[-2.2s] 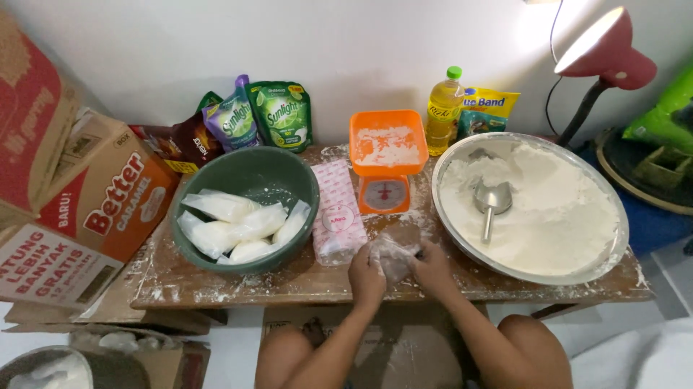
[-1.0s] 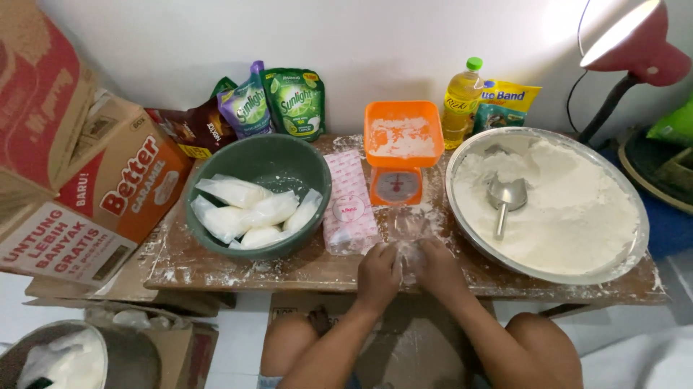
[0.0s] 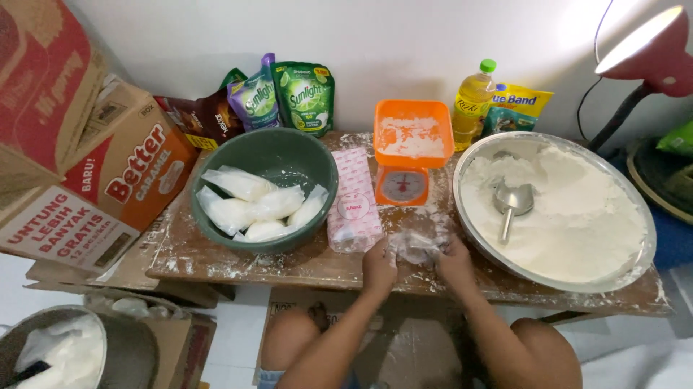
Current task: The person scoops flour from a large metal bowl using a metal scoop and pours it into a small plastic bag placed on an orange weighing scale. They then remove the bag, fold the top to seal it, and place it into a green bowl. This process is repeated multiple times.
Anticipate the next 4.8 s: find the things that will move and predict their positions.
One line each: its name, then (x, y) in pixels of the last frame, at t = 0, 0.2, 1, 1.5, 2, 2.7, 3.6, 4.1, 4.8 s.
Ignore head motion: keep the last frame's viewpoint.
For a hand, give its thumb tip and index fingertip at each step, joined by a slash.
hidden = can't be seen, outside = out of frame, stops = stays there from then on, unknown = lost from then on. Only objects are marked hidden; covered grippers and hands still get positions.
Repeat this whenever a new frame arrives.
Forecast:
left hand: (391, 250)/(391, 239) (390, 240)/(395, 238) (390, 253)/(383, 245) (402, 255)/(403, 256) (395, 249)/(394, 245) (390, 256)/(391, 250) (408, 251)/(394, 251) (401, 264)/(400, 255) (396, 256)/(389, 248)
right hand: (426, 250)/(430, 244) (425, 249)/(429, 239) (423, 252)/(427, 246) (416, 255)/(420, 246) (420, 249)/(425, 247) (422, 253)/(423, 246) (436, 235)/(434, 242) (425, 249)/(434, 231) (425, 252)/(430, 240)

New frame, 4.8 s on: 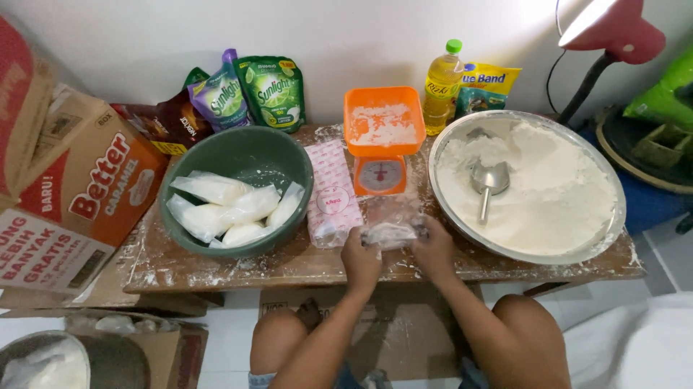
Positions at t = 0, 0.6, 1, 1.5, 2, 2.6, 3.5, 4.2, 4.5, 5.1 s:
small clear plastic bag: (389, 227) (395, 242) (396, 236) (398, 223) (392, 232) (389, 229) (393, 242) (394, 244) (396, 243) (400, 242)
left hand: (377, 245)/(370, 237) (374, 229)/(378, 231) (393, 246)/(378, 233) (381, 246)/(375, 240) (387, 250)/(378, 242) (367, 243)/(361, 236) (380, 225)/(383, 228) (370, 219)/(377, 232) (393, 247)/(383, 246) (387, 237)/(389, 237)
right hand: (406, 238)/(410, 225) (407, 232)/(406, 237) (407, 234)/(403, 209) (403, 240)/(416, 210) (401, 241)/(407, 235) (411, 240)/(411, 229) (410, 237)/(405, 241) (413, 235)/(402, 225) (416, 231)/(413, 217) (412, 234)/(407, 233)

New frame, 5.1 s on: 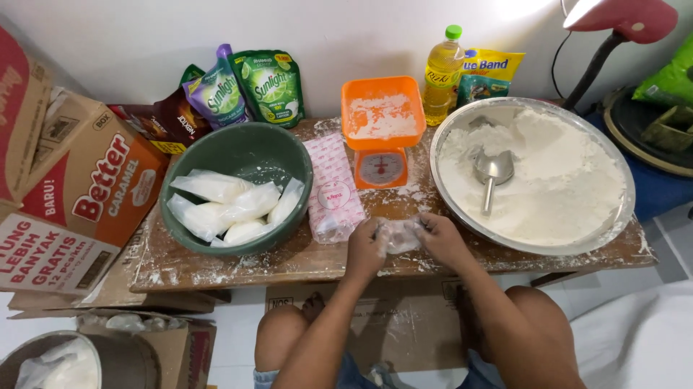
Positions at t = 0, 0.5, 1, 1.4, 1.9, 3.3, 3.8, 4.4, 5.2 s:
small clear plastic bag: (401, 236) (397, 234) (402, 223) (394, 226) (397, 228) (395, 227) (395, 226) (388, 223) (398, 227)
left hand: (387, 230)/(389, 230) (378, 221)/(385, 217) (386, 241)/(384, 230) (384, 242)/(372, 224) (391, 234)/(376, 235) (381, 242)/(368, 212) (381, 239)/(376, 231) (371, 238)/(364, 226) (381, 239)/(378, 233)
right hand: (413, 227)/(407, 226) (417, 226)/(411, 225) (404, 233)/(417, 208) (408, 231)/(411, 215) (392, 235)/(417, 233) (405, 238)/(414, 217) (405, 239)/(414, 216) (401, 236)/(412, 213) (402, 232)/(410, 222)

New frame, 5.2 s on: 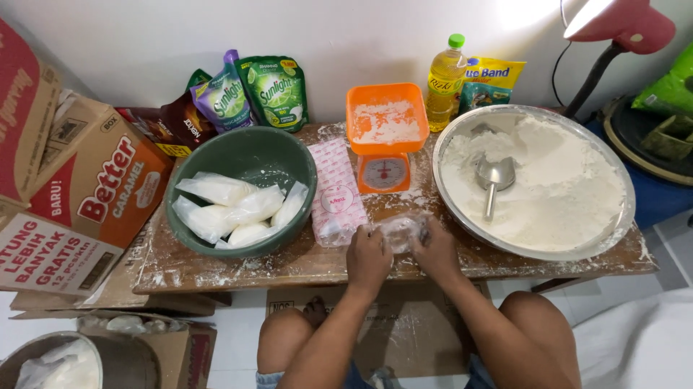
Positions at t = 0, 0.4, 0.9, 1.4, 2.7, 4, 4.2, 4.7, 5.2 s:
small clear plastic bag: (402, 232) (404, 231) (403, 232) (401, 232) (470, 185) (474, 165) (474, 162) (472, 166) (466, 155)
metal scoop: (495, 178) (495, 178) (495, 178) (495, 178) (495, 178) (500, 174) (501, 172) (516, 162) (537, 144)
left hand: (385, 244)/(381, 238) (388, 239)/(387, 230) (389, 242)/(382, 231) (386, 238)/(384, 221) (458, 179)/(449, 181) (455, 160)/(453, 165) (452, 161)/(454, 164) (460, 168)/(457, 169) (456, 160)/(455, 158)
right hand: (406, 237)/(413, 228) (409, 237)/(413, 222) (412, 232)/(416, 223) (414, 224)/(411, 221) (481, 183)/(486, 174) (484, 211)/(507, 189) (483, 195)/(503, 191) (510, 188)/(512, 184) (533, 175)/(545, 162)

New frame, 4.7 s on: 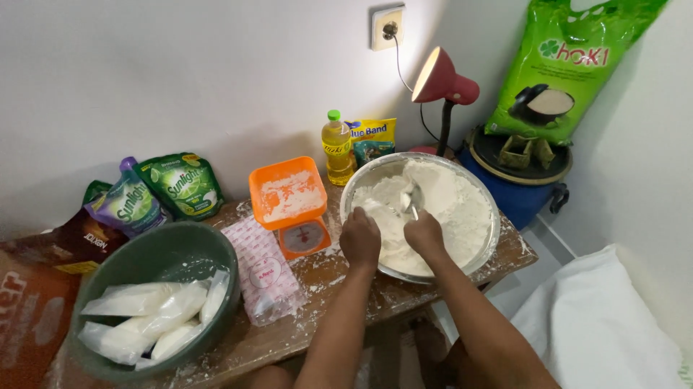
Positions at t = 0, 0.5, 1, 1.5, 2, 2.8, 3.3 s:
metal scoop: (413, 200) (425, 181) (394, 214) (387, 220) (408, 210) (402, 216) (407, 198)
left hand: (367, 218)/(365, 220) (360, 214)/(360, 212) (358, 214)/(358, 212) (358, 214)/(358, 213) (354, 205)/(355, 210) (376, 211)/(377, 213) (368, 209)/(371, 210)
right hand: (410, 226)/(413, 220) (425, 210)/(432, 196) (410, 229)/(408, 236) (403, 231)/(400, 238) (440, 227)/(434, 239) (422, 214)/(422, 217) (421, 189)/(432, 196)

